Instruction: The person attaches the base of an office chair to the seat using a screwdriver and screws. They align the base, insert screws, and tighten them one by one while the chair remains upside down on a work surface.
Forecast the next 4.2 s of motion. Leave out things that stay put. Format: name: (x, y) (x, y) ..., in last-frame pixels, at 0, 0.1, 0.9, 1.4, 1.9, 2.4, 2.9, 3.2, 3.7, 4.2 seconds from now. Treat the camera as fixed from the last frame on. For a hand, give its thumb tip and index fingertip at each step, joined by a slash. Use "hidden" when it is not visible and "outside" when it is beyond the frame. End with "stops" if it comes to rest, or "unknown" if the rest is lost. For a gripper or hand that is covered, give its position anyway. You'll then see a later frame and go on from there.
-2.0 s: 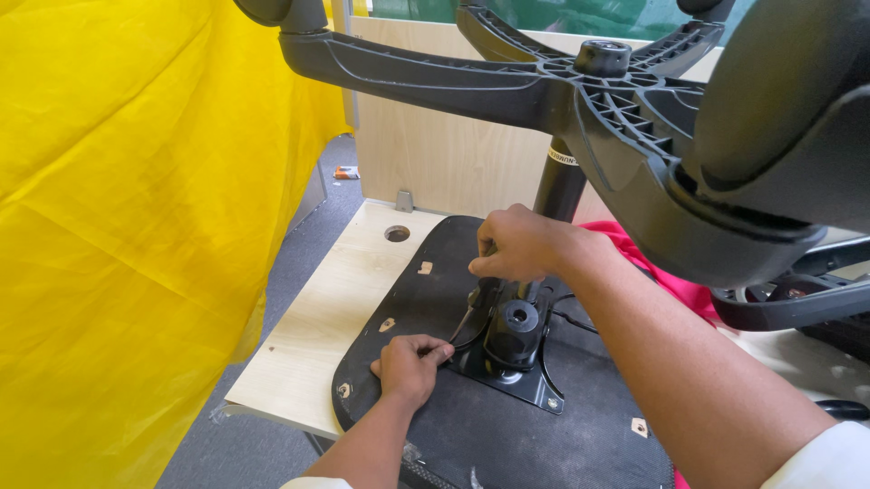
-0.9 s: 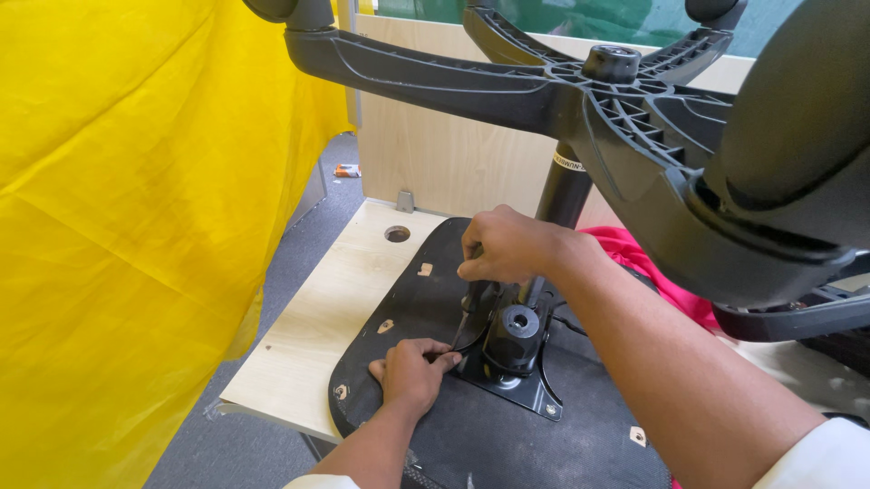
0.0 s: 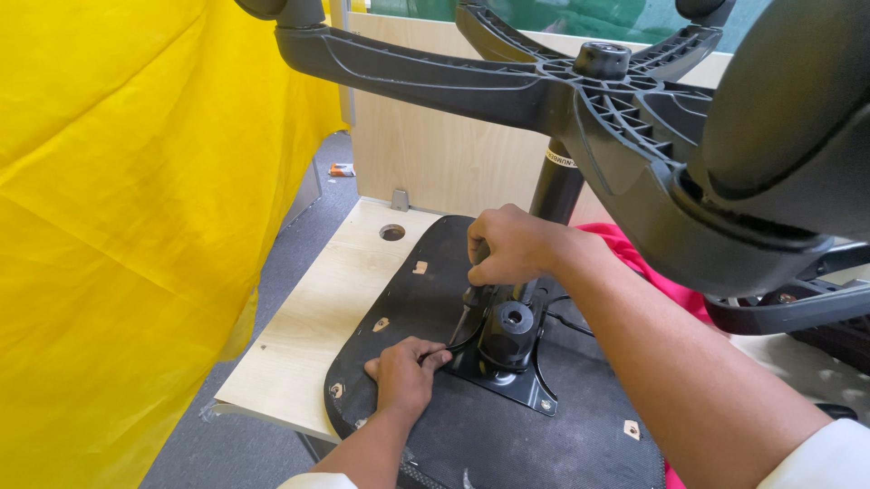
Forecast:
black-handled screwdriver: (473, 291) (470, 292) (464, 295) (468, 296) (467, 299) (466, 299) (457, 301) (454, 298) stops
right hand: (478, 279)/(483, 263) (475, 278)/(479, 263) (477, 281)/(466, 269) (490, 285)/(473, 275) (491, 291)/(466, 280) (460, 290)/(477, 273) (466, 291)/(463, 277) (457, 288)/(455, 276) (456, 293)/(457, 276) (449, 290)/(452, 271)

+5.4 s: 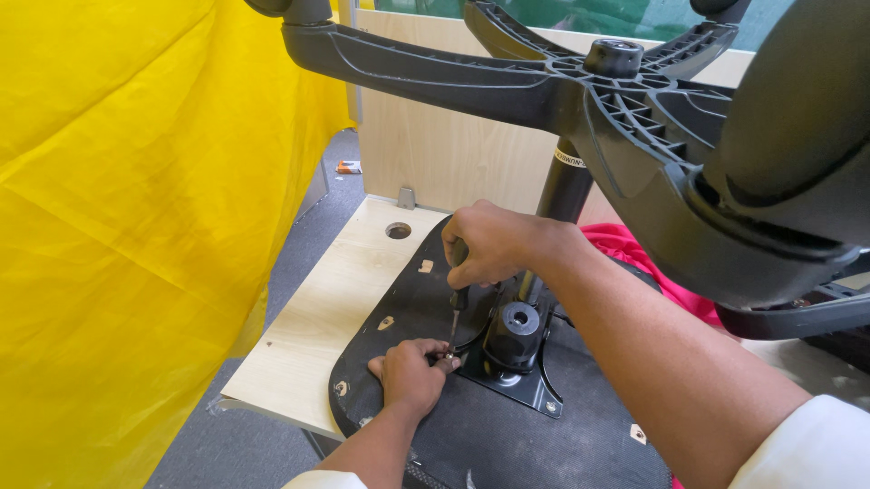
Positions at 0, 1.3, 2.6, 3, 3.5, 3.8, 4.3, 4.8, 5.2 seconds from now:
black-handled screwdriver: (458, 292) (463, 290) (454, 292) (447, 293) (433, 293) (425, 289) (424, 277) (430, 274) (438, 279)
right hand: (461, 279)/(467, 271) (455, 265)/(471, 259) (450, 277)/(453, 260) (442, 281)/(446, 263) (424, 288)/(426, 267) (414, 280)/(412, 252) (406, 256)/(395, 219) (413, 246)/(413, 206) (409, 263)/(431, 218)

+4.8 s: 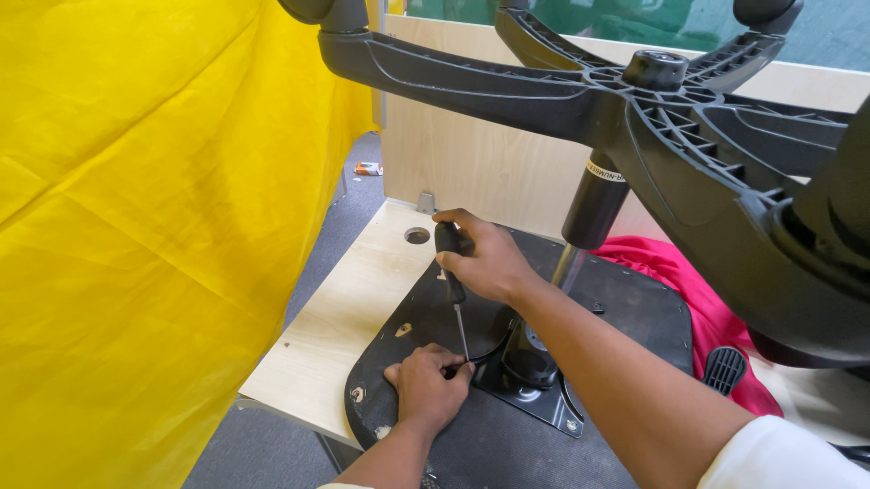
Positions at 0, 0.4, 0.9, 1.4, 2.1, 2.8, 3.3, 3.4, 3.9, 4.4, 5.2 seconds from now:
black-handled screwdriver: (454, 285) (463, 291) (472, 294) (474, 307) (505, 315) (495, 315) (475, 308) (473, 309) (512, 321) (519, 350) (537, 353)
left hand: (472, 365)/(466, 365) (480, 374)/(469, 363) (472, 367)/(465, 367) (466, 371)/(467, 370) (463, 373)/(466, 372) (453, 358)/(455, 359) (454, 356)/(454, 355) (453, 357)/(454, 357) (458, 358)/(460, 359) stops
right hand: (438, 257)/(439, 216) (434, 274)/(457, 229) (460, 275)/(459, 241) (459, 291)/(479, 279) (497, 285)/(515, 274) (486, 291)/(515, 282) (455, 283)/(475, 265) (456, 282)/(475, 263) (507, 297)/(528, 284) (520, 340)/(547, 328) (543, 358)/(561, 326)

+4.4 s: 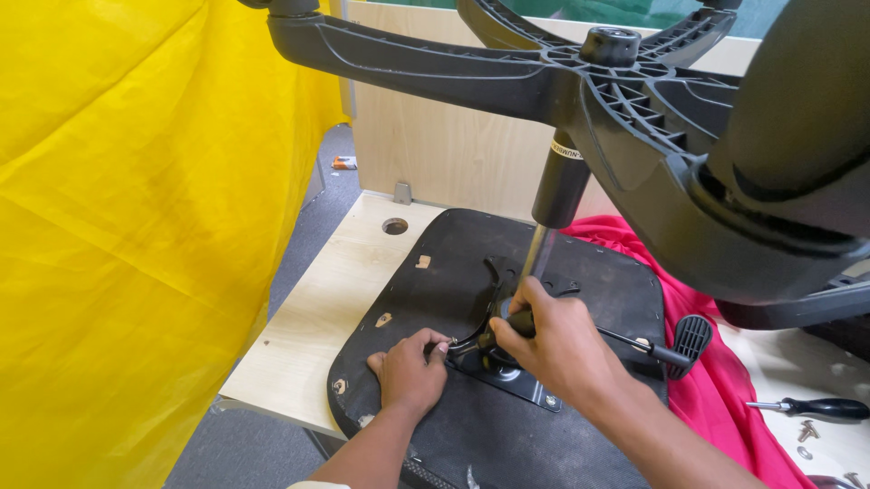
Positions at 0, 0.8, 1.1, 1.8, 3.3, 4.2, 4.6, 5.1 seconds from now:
right hand: (495, 325)/(521, 312) (517, 342)/(534, 309) (509, 341)/(526, 307) (506, 337)/(524, 307) (495, 324)/(507, 296) (482, 333)/(500, 305) stops

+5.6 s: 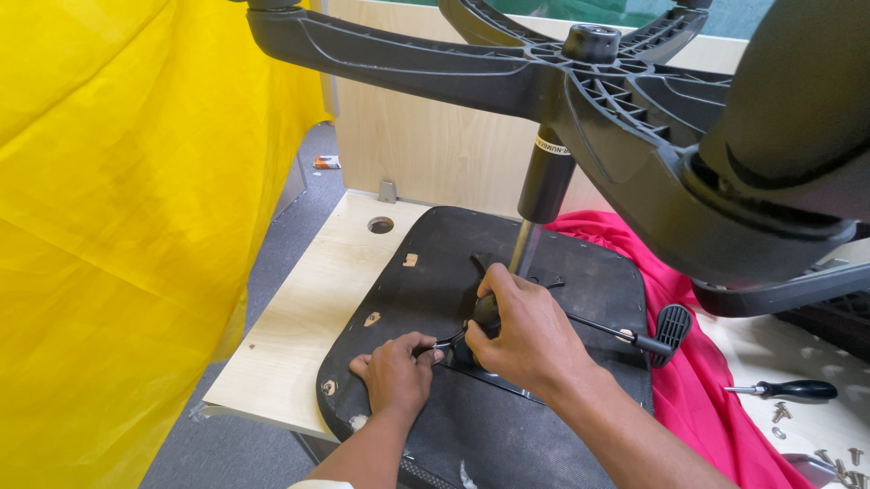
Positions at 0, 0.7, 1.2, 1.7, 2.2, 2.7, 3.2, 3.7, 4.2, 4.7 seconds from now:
black-handled screwdriver: (478, 323) (484, 317) (484, 318) (483, 313) (476, 289) (459, 275) (439, 265) (473, 271) (456, 334) (472, 459)
small metal screw: (439, 346) (435, 344) (441, 344) (440, 344) (436, 340) (438, 342) (434, 341) (428, 341) (383, 323) (363, 335)
left hand: (438, 351)/(434, 348) (432, 345)/(431, 342) (437, 348)/(435, 344) (429, 349)/(436, 348) (435, 351)/(435, 344) (444, 348)/(434, 346) (442, 347)/(433, 344) (426, 337)/(425, 328) (391, 329)/(379, 335) (368, 339)/(356, 339)
right hand: (472, 325)/(491, 299) (483, 322)/(502, 292) (480, 321)/(500, 294) (480, 317)/(499, 290) (475, 292)/(491, 255) (460, 272)/(465, 229) (438, 270)/(440, 223) (469, 240)/(504, 215) (438, 352)/(460, 338) outside/(471, 427)

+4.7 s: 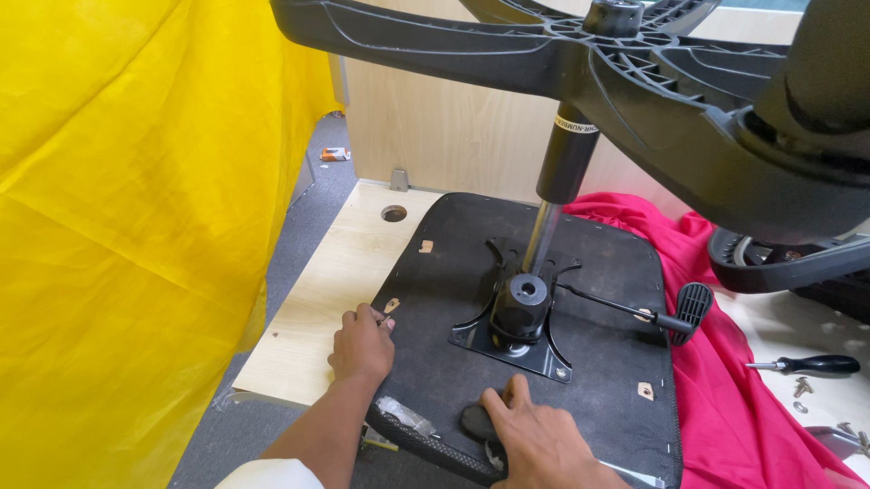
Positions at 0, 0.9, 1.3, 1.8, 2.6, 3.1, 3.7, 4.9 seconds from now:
black-handled screwdriver: (496, 432) (592, 459) (648, 448) (562, 453) (533, 455) (589, 463) (545, 447) (532, 443)
small metal screw: (385, 318) (399, 356) (434, 395) (425, 346) (431, 329) (455, 364) (434, 320) (405, 291)
left hand: (389, 321)/(377, 322) (403, 357)/(386, 359) (438, 398)/(412, 391) (429, 344)/(406, 344) (437, 332)/(425, 334) (462, 372)/(448, 372) (440, 323)/(426, 320) (406, 295)/(399, 290)
right hand: (500, 486)/(494, 402) (563, 449)/(540, 425) (627, 448)/(587, 412) (539, 463)/(516, 422) (501, 449)/(475, 413) (555, 464)/(523, 437) (525, 432)/(501, 395) (522, 426)/(490, 384)

